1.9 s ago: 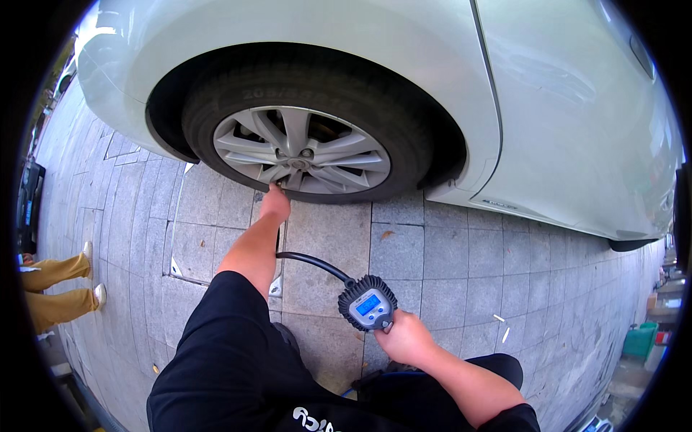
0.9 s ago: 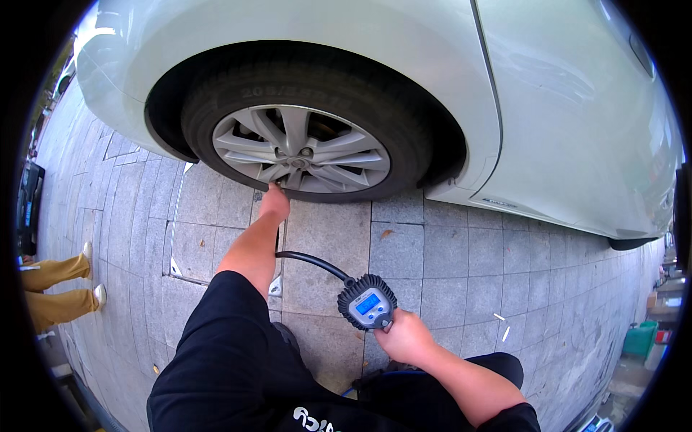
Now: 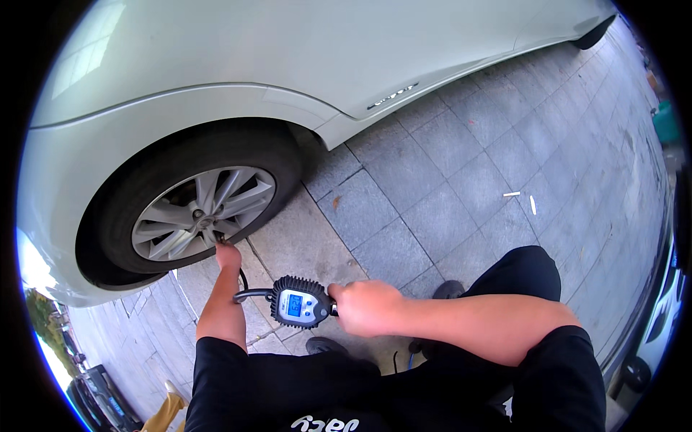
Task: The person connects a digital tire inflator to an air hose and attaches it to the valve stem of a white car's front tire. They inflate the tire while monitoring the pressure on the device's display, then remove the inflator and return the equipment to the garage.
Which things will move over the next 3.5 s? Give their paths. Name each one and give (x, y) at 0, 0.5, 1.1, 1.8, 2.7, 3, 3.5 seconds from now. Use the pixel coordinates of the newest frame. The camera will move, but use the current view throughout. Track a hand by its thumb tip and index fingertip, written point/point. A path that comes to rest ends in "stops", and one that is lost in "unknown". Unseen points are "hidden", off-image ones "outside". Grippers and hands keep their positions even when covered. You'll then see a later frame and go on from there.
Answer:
digital tire inflator with short black hose: (299, 303) (310, 301) (324, 293) (341, 298) (349, 348) (355, 353) (366, 345)
blue air hose: (410, 361) (404, 363) (391, 368) (382, 367) (368, 370) (377, 369) hidden
left hand: (229, 240)/(227, 240) (229, 241)/(224, 239) (235, 239)/(229, 238) (255, 252)/(251, 252) (265, 93)/(255, 81) (301, 87)/(291, 80) (290, 82)/(281, 76)
right hand: (347, 312)/(344, 298) (351, 312)/(351, 298) (349, 304)/(349, 290) (357, 306)/(355, 291) (383, 337)/(376, 327) (391, 337)/(384, 329) (396, 339)/(386, 321)

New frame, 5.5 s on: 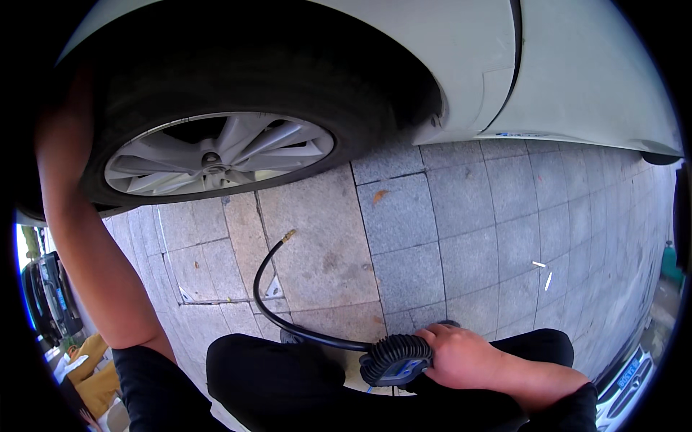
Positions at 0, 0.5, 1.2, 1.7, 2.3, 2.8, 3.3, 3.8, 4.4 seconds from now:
digital tire inflator with short black hose: (396, 362) (391, 354) (337, 351) (312, 368) (331, 356) (342, 386) (375, 391) (377, 376) (379, 335)
blue air hose: hidden (360, 391) hidden hidden hidden hidden hidden (357, 423) (342, 416)
left hand: (71, 84)/(84, 50) (95, 84)/(89, 61) (129, 11)/outside outside (91, 101)/(87, 55) (268, 270)/(261, 264) (299, 289)/(297, 296) (257, 182)/(260, 188) (240, 180)/(243, 183)
right hand: (428, 363)/(422, 335) (416, 361)/(410, 332) (347, 361)/(332, 340) (315, 378)/(300, 360) (351, 369)/(343, 346) (374, 389)/(366, 370) (403, 412)/(387, 400) (404, 403)/(396, 386) (381, 385)/(384, 360)

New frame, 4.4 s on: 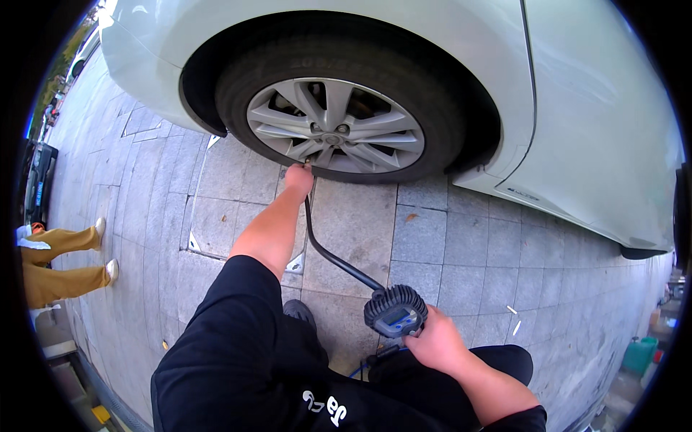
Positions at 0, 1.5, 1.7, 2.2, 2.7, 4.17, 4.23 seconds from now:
digital tire inflator with short black hose: (396, 312) (406, 274) (404, 278) (402, 279) (401, 277) (396, 274) (396, 274)
blue air hose: (362, 367) (372, 359) stops
right hand: (409, 334)/(414, 314) (413, 296)/(424, 299) (410, 300)/(422, 302) (407, 302)/(419, 301) (406, 301)/(416, 296) stops

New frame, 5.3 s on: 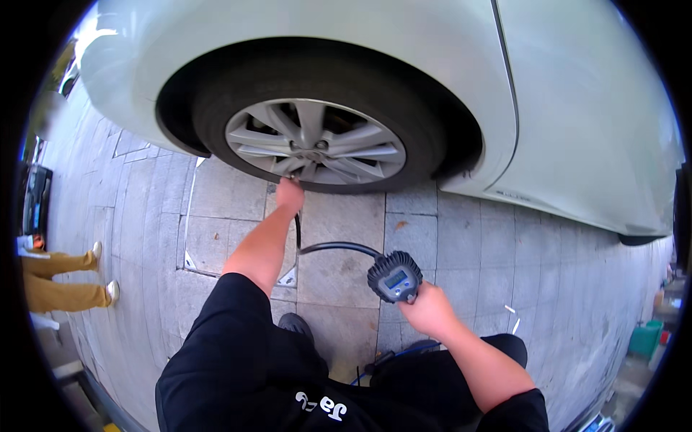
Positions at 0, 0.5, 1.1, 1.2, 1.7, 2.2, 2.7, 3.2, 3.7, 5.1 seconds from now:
digital tire inflator with short black hose: (395, 278) (384, 356) hidden hidden hidden hidden hidden hidden hidden hidden
blue air hose: (400, 353) (327, 430) hidden hidden hidden hidden hidden hidden hidden hidden
left hand: (296, 179)/(290, 184) (263, 305)/(265, 287) unknown
right hand: (403, 301)/(411, 292) (388, 366)/(382, 353) unknown

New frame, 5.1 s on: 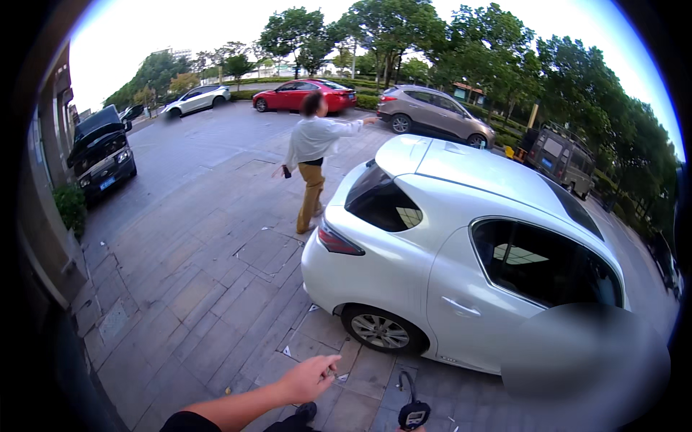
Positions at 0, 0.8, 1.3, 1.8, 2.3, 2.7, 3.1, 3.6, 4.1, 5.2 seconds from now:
digital tire inflator with short black hose: (413, 415) outside outside outside outside hidden hidden hidden hidden hidden
left hand: (332, 380)/(339, 366) (158, 385)/(160, 385) outside outside outside outside outside (110, 429)/(113, 426) unknown
right hand: outside/(395, 429) (198, 378)/(192, 369) (149, 347)/(151, 348) (77, 331)/(78, 333) (82, 389)/(84, 392) unknown

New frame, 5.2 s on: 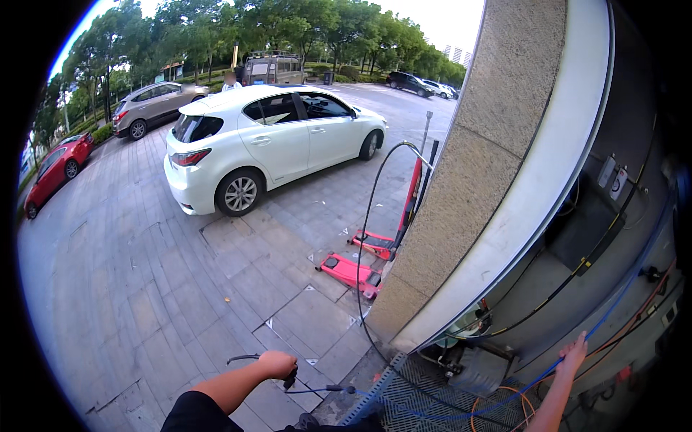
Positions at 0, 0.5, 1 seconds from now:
digital tire inflator with short black hose: (290, 376) (435, 356) (617, 270)
blue air hose: (541, 378) (577, 284) (661, 202)
left hand: (294, 369)/(289, 368) (407, 371)/(405, 366) (578, 326)/(590, 311)
right hand: (587, 332)/(578, 344) (618, 336)/(624, 331) (562, 329)/(560, 322)

